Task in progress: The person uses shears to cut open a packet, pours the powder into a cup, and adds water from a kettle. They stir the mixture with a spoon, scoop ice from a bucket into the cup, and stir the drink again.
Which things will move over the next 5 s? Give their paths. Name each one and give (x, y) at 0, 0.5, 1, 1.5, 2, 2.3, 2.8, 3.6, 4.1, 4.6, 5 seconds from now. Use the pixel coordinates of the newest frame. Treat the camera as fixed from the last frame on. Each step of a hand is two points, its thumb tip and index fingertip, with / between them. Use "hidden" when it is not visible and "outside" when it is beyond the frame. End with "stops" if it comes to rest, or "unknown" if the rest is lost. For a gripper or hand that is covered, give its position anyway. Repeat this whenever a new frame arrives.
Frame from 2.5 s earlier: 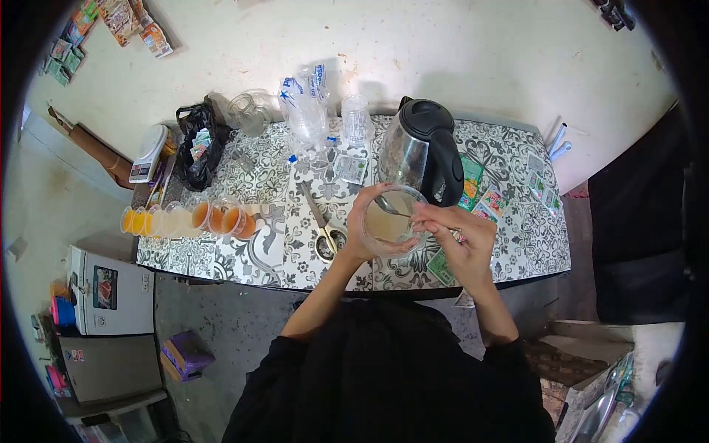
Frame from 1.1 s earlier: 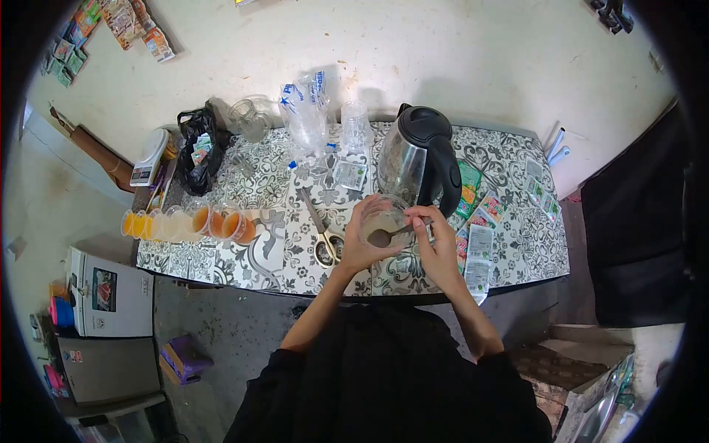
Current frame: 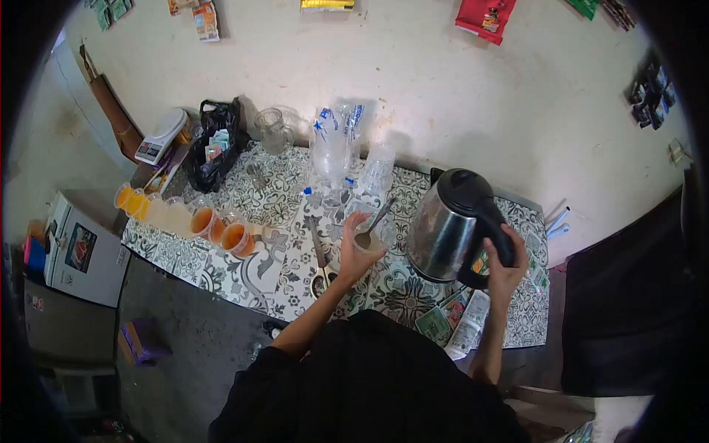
clear plastic cup with pale drink: (369, 234) (378, 236) (383, 244) (379, 246) (355, 246) (332, 257) (202, 339) (91, 332) (69, 261) (72, 222) (84, 201)
metal spoon: (374, 223) (388, 223) (397, 236) (393, 237) (365, 233) (341, 242) (203, 322) (81, 329) (72, 234) (83, 210) (90, 195)
steel electric kettle with black handle: (454, 227) (447, 266) (446, 283) (449, 293) (440, 267) (427, 249) (433, 252) stops
left hand: (387, 248)/(358, 211) (401, 249)/(372, 211) (402, 259)/(377, 218) (401, 259)/(371, 220) (378, 259)/(344, 218) (359, 277)/(318, 224) (227, 356)/(185, 315) (99, 337)/(85, 325) (73, 266)/(67, 255) (71, 231)/(75, 212) (81, 209)/(89, 194)
right hand: (487, 241)/(501, 227) (482, 275)/(490, 242) (470, 281)/(474, 246) (472, 288)/(479, 252) (477, 281)/(490, 267) (454, 279)/(472, 266) (292, 325)/(303, 290) (87, 334)/(81, 333) (76, 227)/(75, 232) (84, 218)/(84, 218) (92, 205)/(96, 202)

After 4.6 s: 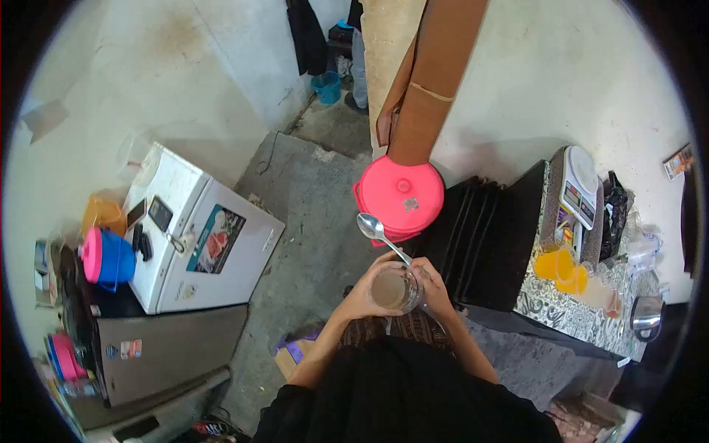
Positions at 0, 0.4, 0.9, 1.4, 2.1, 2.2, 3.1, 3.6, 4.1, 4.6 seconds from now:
clear plastic cup with pale drink: (393, 288) (366, 215) (362, 168) (345, 172) (352, 176) (350, 177) (360, 183) (369, 188) (373, 193) (386, 187)
metal spoon: (392, 246) (362, 195) (355, 153) (339, 157) (345, 161) (344, 161) (353, 167) (361, 171) (366, 176) (378, 170)
round pink bucket lid: (401, 193) (401, 193) (401, 187) (401, 185) (414, 195) (415, 203) (470, 211) (450, 207) (445, 216) (440, 219)
left hand: (401, 313)/(399, 262) (372, 238)/(375, 200) (371, 183)/(365, 157) (352, 188)/(347, 159) (358, 190)/(354, 164) (357, 190)/(352, 166) (365, 197)/(362, 172) (373, 201)/(372, 177) (377, 208)/(377, 182) (390, 200)/(390, 177)
right hand: (414, 271)/(409, 270) (387, 224)/(385, 216) (393, 193)/(405, 179) (396, 192)/(403, 180) (413, 203)/(417, 192) (411, 215)/(416, 203) (465, 237)/(468, 233) (457, 210)/(458, 207) (457, 220)/(461, 214) (453, 221)/(455, 215)

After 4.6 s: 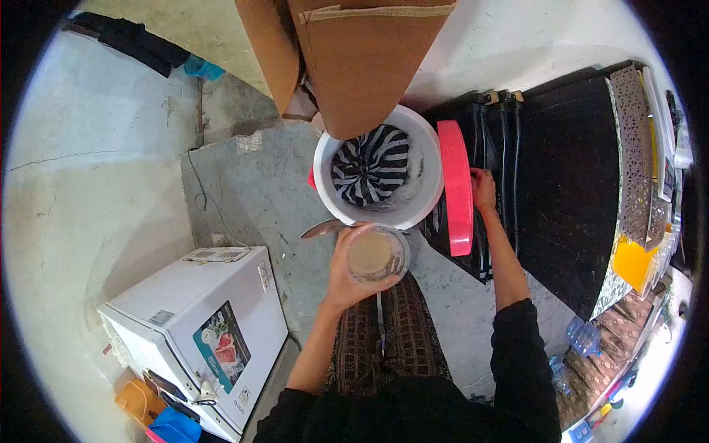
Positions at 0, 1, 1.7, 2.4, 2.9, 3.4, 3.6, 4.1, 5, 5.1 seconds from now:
clear plastic cup with pale drink: (376, 255) (381, 258) (378, 273) (334, 265) (322, 252) (317, 227) (318, 219) (326, 230) (366, 224) (371, 229)
metal spoon: (341, 226) (350, 227) (379, 225) (373, 190) (371, 178) (369, 179) (378, 183) (374, 179) (396, 175) (408, 179)
left hand: (395, 278)/(370, 227) (399, 282)/(376, 230) (390, 297)/(381, 246) (349, 276)/(325, 242) (340, 260)/(306, 231) (337, 234)/(300, 212) (340, 226)/(300, 204) (346, 237)/(308, 214) (380, 236)/(353, 202) (386, 244)/(357, 207)
right hand: (472, 176)/(471, 166) (470, 212)/(489, 195) (403, 244)/(400, 238) (383, 184)/(385, 183) (371, 179)/(371, 178) (376, 181)/(376, 180) (387, 185)/(387, 185) (378, 182)/(379, 177) (396, 202)/(397, 208) (399, 208)/(407, 214)

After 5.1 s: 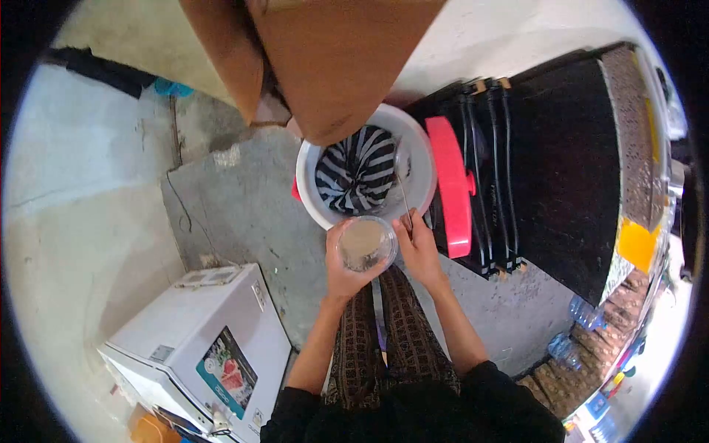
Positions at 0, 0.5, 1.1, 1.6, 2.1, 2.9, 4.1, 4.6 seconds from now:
clear plastic cup with pale drink: (367, 244) (554, 328) (629, 296) (633, 286) (633, 286) hidden hidden hidden
metal spoon: (402, 186) (604, 325) (628, 291) (623, 276) hidden hidden hidden hidden
left hand: (386, 259)/(350, 223) (557, 362)/(592, 311) (628, 319)/(648, 287) (619, 323)/(637, 292) (406, 316)/(397, 291) (333, 177)/(327, 176) (340, 182)/(342, 164) (343, 181)/(345, 177)
right hand: (396, 219)/(405, 224) (587, 360)/(575, 361) (617, 314)/(616, 302) (612, 289)/(616, 277) (555, 316)/(555, 307) (353, 182)/(353, 176) (365, 169)/(362, 152) (364, 171)/(372, 166)

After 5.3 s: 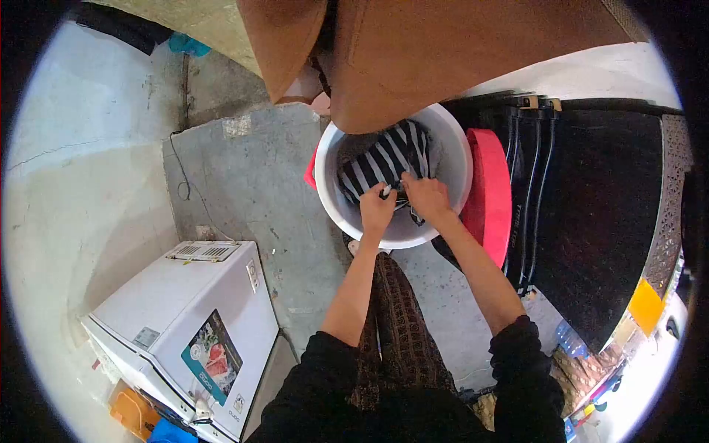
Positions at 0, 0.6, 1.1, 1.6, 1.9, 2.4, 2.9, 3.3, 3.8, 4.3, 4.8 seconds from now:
left hand: (395, 191)/(389, 189) (382, 200)/(381, 198) (375, 191)/(369, 182) (365, 205)/(351, 175) (378, 208)/(351, 177) (383, 195)/(354, 177) (357, 168)/(345, 159) (359, 165)/(350, 171) (354, 150)/(354, 156) (359, 165)/(348, 161) (362, 202)/(349, 164)
right hand: (405, 188)/(409, 183) (424, 147)/(426, 147) (402, 179)/(402, 170) (401, 196)/(407, 159) (411, 190)/(424, 151) (408, 179)/(416, 165) (409, 158)/(410, 150) (387, 154)/(394, 147) (399, 143)/(402, 131) (410, 156)/(417, 152) (420, 175)/(417, 159)

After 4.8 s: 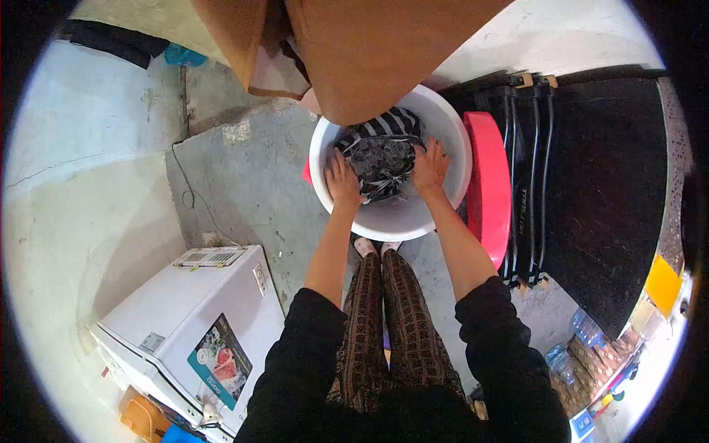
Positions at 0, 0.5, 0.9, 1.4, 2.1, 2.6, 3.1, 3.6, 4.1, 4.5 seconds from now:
clear plastic cup with pale drink: hidden (650, 326) (650, 326) (650, 326) (620, 385) (371, 330) (333, 209) (324, 219) (339, 218) (353, 200)
metal spoon: hidden hidden hidden (654, 313) (637, 354) (430, 260) (400, 170) (396, 176) (381, 168) (394, 172)
left hand: (361, 196)/(346, 159) (399, 287)/(381, 254) (541, 375)/(559, 351) (639, 354)/(663, 326) (609, 414)/(640, 380) (407, 354)/(350, 319) (363, 216)/(306, 190) (351, 228)/(297, 202) (366, 230)/(317, 201) (374, 210)/(331, 185)
right hand: (418, 164)/(414, 148) (433, 274)/(446, 251) (585, 390)/(594, 381) (637, 333)/(641, 331) (614, 379)/(617, 369) (449, 285)/(450, 273) (407, 181)/(405, 167) (398, 187)/(397, 175) (393, 178)/(393, 173) (416, 193)/(414, 187)

